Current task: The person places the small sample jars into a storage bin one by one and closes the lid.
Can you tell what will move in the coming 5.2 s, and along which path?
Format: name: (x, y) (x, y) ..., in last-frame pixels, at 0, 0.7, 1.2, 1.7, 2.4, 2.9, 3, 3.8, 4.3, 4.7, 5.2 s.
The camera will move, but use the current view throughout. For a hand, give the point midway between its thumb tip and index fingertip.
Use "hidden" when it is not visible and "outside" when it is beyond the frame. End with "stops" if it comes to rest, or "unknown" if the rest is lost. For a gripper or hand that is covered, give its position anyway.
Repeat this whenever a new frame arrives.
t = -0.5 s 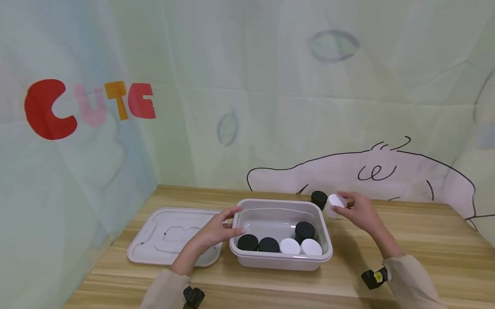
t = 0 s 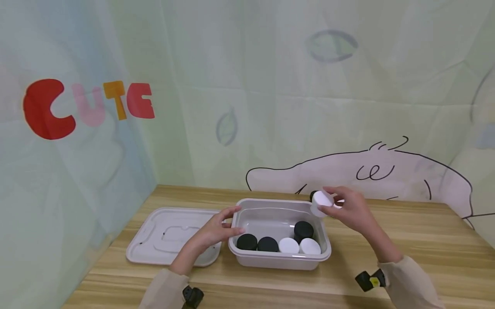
small white jar: (321, 203) (290, 214) (281, 225) (283, 229) stops
small white jar: (337, 206) (337, 206) (337, 206) (337, 206) (337, 206) (337, 206) (337, 206) (336, 207) (338, 207) (340, 201) (327, 197)
right hand: (311, 198) (280, 212) (270, 222) (271, 228) (274, 225) (302, 198) (309, 195) (325, 198) (326, 200) (327, 194) (315, 189)

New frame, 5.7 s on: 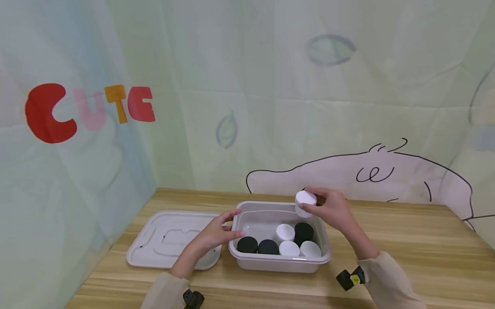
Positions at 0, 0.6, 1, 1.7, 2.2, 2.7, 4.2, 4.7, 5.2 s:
small white jar: (306, 203) (274, 214) (267, 223) (265, 230) stops
small black jar: (319, 200) (319, 200) (319, 200) (319, 200) (319, 200) (319, 200) (321, 202) (331, 200) (326, 197)
right hand: (293, 197) (263, 209) (254, 220) (253, 228) (257, 223) (296, 196) (310, 198) (320, 193) (316, 190)

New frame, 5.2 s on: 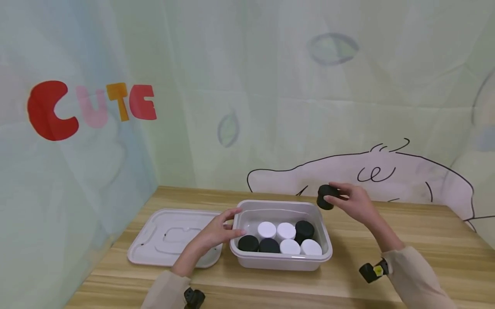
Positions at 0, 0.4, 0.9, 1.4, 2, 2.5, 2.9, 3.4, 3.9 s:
small black jar: (327, 197) (308, 205) (278, 213) (257, 217) (248, 223) stops
left hand: (235, 219) (235, 219) (235, 218) (235, 218) (235, 217) (236, 218) (235, 217) (225, 209) (187, 206)
right hand: (317, 190) (298, 198) (268, 207) (246, 211) (236, 218) (237, 226) (238, 225) (252, 212) (220, 210)

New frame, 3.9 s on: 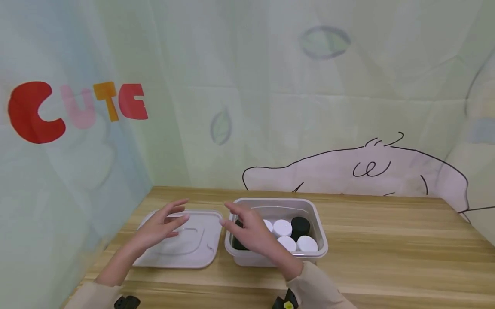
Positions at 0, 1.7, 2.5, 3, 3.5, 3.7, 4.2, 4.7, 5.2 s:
white plastic bin lid: (176, 239) (167, 240) (179, 215) (217, 211) (262, 207) (271, 206) (283, 206) (280, 191) (277, 186)
left hand: (180, 207) (123, 233) (132, 207) (167, 204) (210, 203) (220, 202) (229, 197) (220, 188) (217, 190)
right hand: (214, 210) (189, 233) (220, 211) (257, 207) (297, 201) (307, 201) (319, 200) (321, 193) (322, 195)

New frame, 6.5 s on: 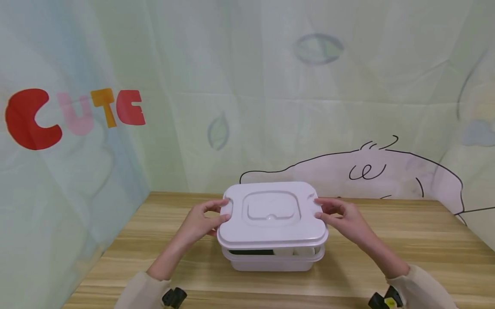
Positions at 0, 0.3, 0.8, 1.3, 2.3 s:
left hand: (221, 209) (221, 211) (221, 217) (224, 220) unknown
right hand: (305, 206) (303, 206) (300, 206) (300, 215) unknown

